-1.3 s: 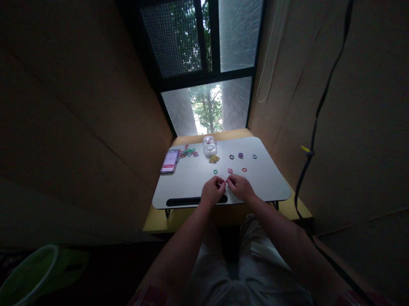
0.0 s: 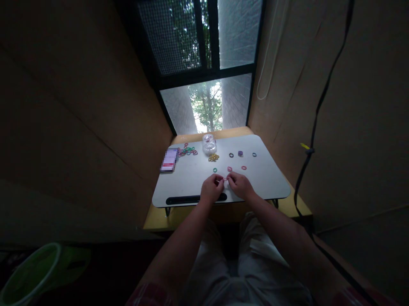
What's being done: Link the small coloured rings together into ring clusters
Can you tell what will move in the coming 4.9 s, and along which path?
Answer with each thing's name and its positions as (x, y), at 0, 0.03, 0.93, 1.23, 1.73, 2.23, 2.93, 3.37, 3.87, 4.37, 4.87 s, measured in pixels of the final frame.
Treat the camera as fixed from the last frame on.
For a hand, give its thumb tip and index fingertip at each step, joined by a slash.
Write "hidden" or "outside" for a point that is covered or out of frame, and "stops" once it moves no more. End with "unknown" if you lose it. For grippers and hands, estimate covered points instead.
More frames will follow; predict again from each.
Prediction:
pink ring: (226, 178) (225, 179) (225, 178) (225, 178) (225, 173) (229, 168) stops
left hand: (223, 181)/(222, 181) (223, 181)/(222, 180) (224, 180)/(223, 175) (224, 181)/(223, 180) (225, 173)/(224, 174) (231, 168)/(227, 166) (202, 178)/(201, 179) (201, 178)/(199, 174) (198, 170)/(189, 164) unknown
right hand: (229, 178)/(227, 181) (229, 178)/(227, 181) (228, 178)/(228, 181) (229, 178)/(228, 181) (240, 173)/(236, 172) (238, 173)/(234, 172) (234, 176)/(230, 176) stops

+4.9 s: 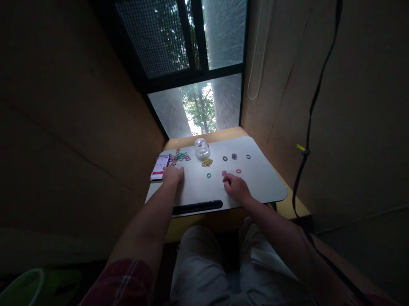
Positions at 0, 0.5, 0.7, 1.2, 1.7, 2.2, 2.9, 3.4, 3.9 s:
purple ring: hidden (189, 180) (197, 180) (219, 183) stops
left hand: (183, 167)/(173, 167) (188, 178)/(187, 180) (195, 179)/(196, 181) (218, 186)/(219, 185) (218, 187)/(216, 185) (219, 188)/(218, 184) (218, 187)/(217, 187) stops

